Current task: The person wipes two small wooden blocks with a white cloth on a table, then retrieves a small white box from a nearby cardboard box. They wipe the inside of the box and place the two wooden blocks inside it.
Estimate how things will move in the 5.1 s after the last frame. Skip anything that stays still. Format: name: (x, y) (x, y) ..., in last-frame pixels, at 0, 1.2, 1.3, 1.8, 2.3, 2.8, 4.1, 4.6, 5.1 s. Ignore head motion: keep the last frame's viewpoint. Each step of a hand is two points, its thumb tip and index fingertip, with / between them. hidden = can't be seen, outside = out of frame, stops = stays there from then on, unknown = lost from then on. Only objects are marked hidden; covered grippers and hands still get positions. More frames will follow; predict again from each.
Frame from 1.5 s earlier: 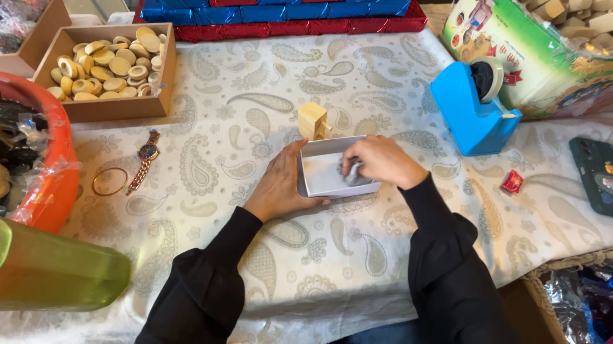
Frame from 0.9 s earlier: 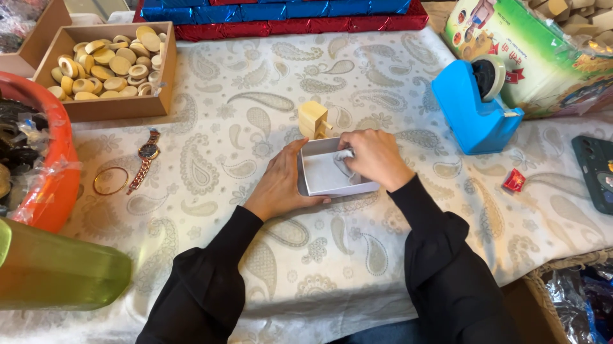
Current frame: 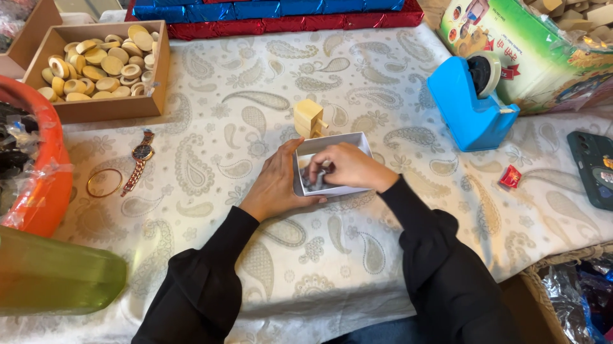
white cloth: (312, 178) (332, 160) (339, 164) (319, 178) (314, 175) (332, 176) (319, 177) (331, 164) (345, 169)
right hand: (329, 179)/(317, 182) (332, 166)/(326, 157) (340, 157)/(336, 149) (323, 183)/(315, 178) (316, 183)/(306, 175) (337, 178)/(331, 169) (329, 181)/(322, 175) (334, 161)/(330, 152) (348, 174)/(334, 171)

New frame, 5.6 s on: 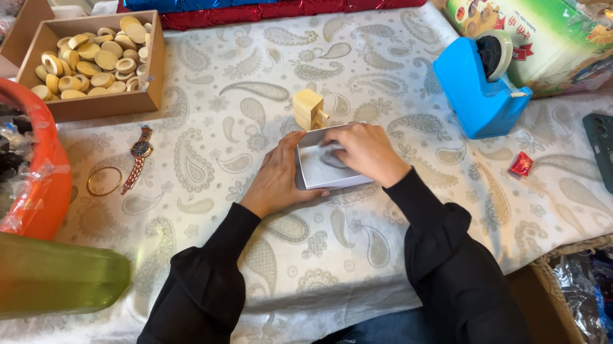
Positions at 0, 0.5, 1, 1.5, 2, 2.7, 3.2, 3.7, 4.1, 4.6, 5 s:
white cloth: (331, 156) (318, 172) (329, 169) (326, 154) (324, 171) (330, 155) (348, 168) (315, 165) (350, 158) (327, 173) (331, 158)
right hand: (332, 155)/(325, 146) (328, 168)/(317, 166) (347, 169)/(333, 172) (329, 154)/(321, 145) (330, 177)/(323, 167) (332, 153)/(331, 145) (356, 170)/(340, 171) (322, 167)/(312, 157) (351, 151)/(350, 143) (329, 177)/(329, 166) (327, 158)/(328, 150)

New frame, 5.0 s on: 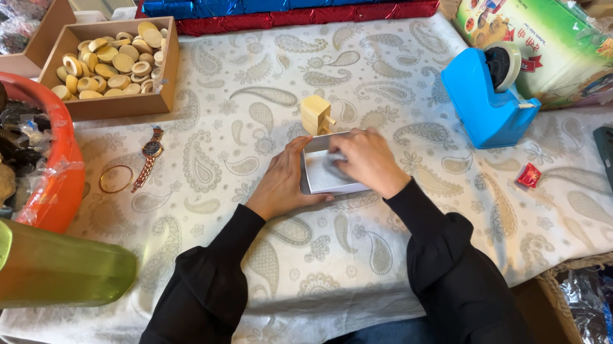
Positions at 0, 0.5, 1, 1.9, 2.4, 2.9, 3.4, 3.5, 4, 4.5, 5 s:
white cloth: (336, 163) (321, 169) (358, 169) (352, 166) (332, 164) (317, 167) (360, 154) (373, 130) (385, 99) (381, 102) (376, 99)
wooden block with peg: (315, 108) (315, 108) (315, 108) (315, 108) (315, 108) (315, 108) (315, 108) (315, 108) (317, 112) (317, 110) (360, 112)
left hand: (331, 202)/(307, 136) (330, 203)/(306, 136) (330, 203)/(306, 136) (330, 202)/(307, 136) (330, 202)/(306, 136) (329, 204)/(305, 138) (326, 201)/(300, 134) (320, 184)/(292, 123) (320, 119)/(310, 100) (321, 123)/(309, 106) (355, 128)/(335, 91)
right hand: (333, 163)/(334, 155) (325, 168)/(322, 158) (368, 168)/(352, 168) (354, 162)/(352, 152) (331, 167)/(329, 159) (321, 170)/(315, 158) (356, 153)/(350, 148) (370, 126)/(365, 119) (406, 88)/(390, 80) (400, 90)/(384, 85) (386, 92)/(372, 83)

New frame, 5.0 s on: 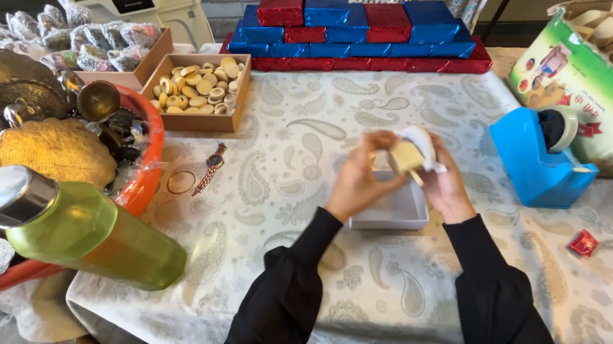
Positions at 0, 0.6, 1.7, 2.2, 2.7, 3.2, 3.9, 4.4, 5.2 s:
white cloth: (422, 146) (414, 155) (423, 162) (425, 160) (432, 158) (430, 162) (430, 151) (404, 153) hidden
wooden block with peg: (406, 157) (407, 181) (369, 191) (365, 197) (356, 199) (356, 199) (356, 199) hidden hidden
wooden block with peg: (363, 162) (363, 162) (363, 162) (363, 162) (363, 162) (356, 157) (352, 163) (393, 171) (399, 176)
left hand: (400, 170)/(385, 135) (405, 195)/(413, 162) (365, 205)/(380, 179) (373, 204)/(373, 194) (364, 163)/(361, 156) (358, 158)/(348, 144) (362, 162)/(346, 146) (408, 188)/(399, 140) (406, 191)/(408, 150)
right hand: (434, 141)/(420, 131) (408, 147)/(405, 155) (412, 158)/(417, 159) (417, 155)/(417, 152) (419, 150)/(421, 148) (419, 147)/(425, 145) (451, 134)/(448, 134) (401, 149)/(387, 152) (410, 145)/(404, 161)

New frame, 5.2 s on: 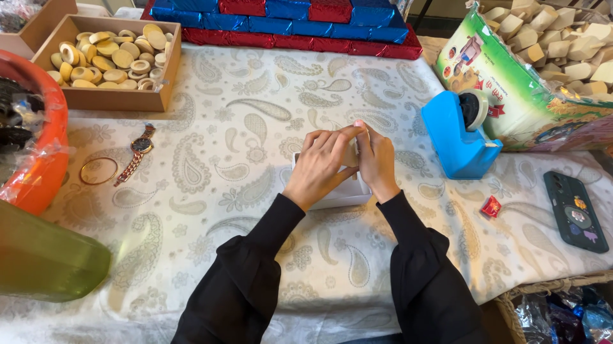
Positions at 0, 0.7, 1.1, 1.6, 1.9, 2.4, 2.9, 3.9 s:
white cloth: hidden hidden (377, 131) (360, 133) (366, 133) (376, 133) (368, 133) (375, 128)
wooden block with peg: (350, 153) (354, 153) (355, 153) (349, 146) (351, 138) (351, 133) (352, 133) (357, 137)
left hand: (355, 168)/(359, 127) (357, 171)/(358, 126) (363, 171)/(359, 122) (345, 159)/(351, 111) (348, 157)/(352, 111) (356, 154)/(348, 114) (350, 153)/(347, 113) (352, 164)/(339, 119)
right hand: (359, 123)/(353, 139) (363, 123)/(355, 130) (364, 122)/(362, 128) (350, 135)/(348, 115) (348, 135)/(351, 115) (366, 121)/(355, 126) (349, 129)/(350, 118) (361, 121)/(359, 123)

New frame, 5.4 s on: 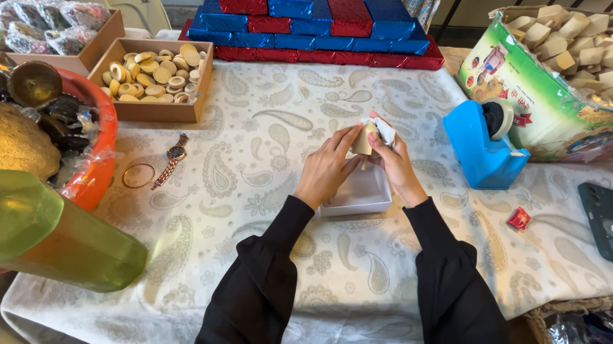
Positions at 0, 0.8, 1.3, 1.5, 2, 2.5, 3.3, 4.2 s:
white cloth: (384, 131) (378, 137) (419, 137) (409, 139) (382, 157) (387, 169) (382, 152) (376, 150)
small white box: (354, 190) (354, 190) (354, 190) (354, 190) (354, 190) (350, 191) (342, 176) (343, 174)
wooden block with peg: (365, 140) (361, 141) (381, 175) (385, 174) (372, 173) stops
left hand: (361, 160)/(357, 124) (361, 161)/(354, 122) (374, 189)/(372, 160) (378, 190)/(372, 163) (366, 179)/(370, 159) (318, 159)/(312, 152) (327, 156)/(316, 133) (325, 152)/(311, 133)
right hand: (372, 135)/(372, 113) (367, 139)/(365, 134) (437, 125)/(423, 140) (426, 116)/(417, 136) (373, 146)/(385, 155) (374, 152)/(392, 173) (377, 150)/(369, 150) (370, 149)/(367, 145)

